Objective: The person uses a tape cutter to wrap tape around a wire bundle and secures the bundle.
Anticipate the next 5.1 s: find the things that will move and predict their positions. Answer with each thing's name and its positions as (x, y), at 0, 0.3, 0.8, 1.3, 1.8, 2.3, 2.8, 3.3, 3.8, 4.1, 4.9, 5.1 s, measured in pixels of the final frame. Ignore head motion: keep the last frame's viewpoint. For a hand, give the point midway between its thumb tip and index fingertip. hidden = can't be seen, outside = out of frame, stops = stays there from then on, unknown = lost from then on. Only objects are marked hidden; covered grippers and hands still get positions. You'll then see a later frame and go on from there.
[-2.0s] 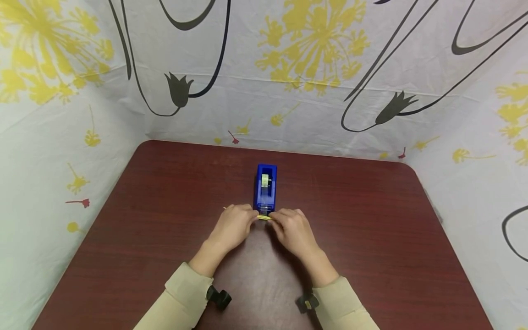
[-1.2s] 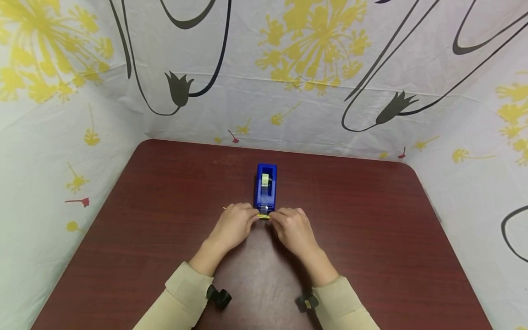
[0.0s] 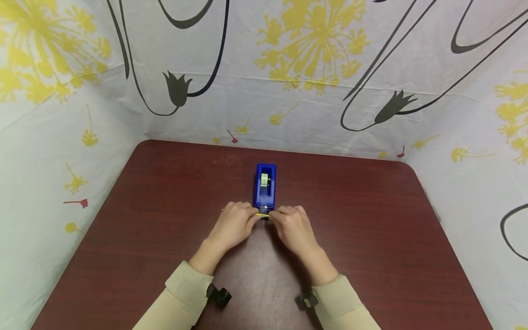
left hand: (263, 217) (263, 217) (263, 217) (263, 217) (262, 207) (268, 200) (270, 202) stops

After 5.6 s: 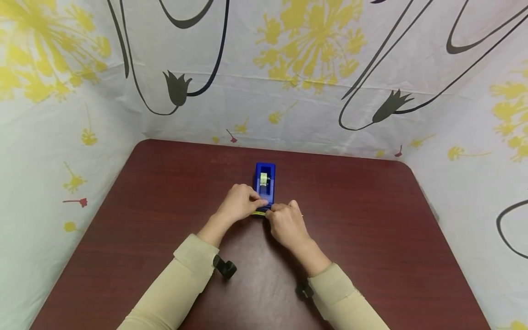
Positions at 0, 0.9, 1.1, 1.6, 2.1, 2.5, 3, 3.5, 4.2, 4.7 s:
left hand: (270, 203) (270, 203) (270, 203) (270, 203) (270, 203) (269, 203) (269, 202) (263, 203) (266, 216) (265, 215)
right hand: (277, 218) (273, 217) (272, 217) (270, 219) (268, 220) (267, 216) (270, 220) (269, 220) (272, 216) (274, 216)

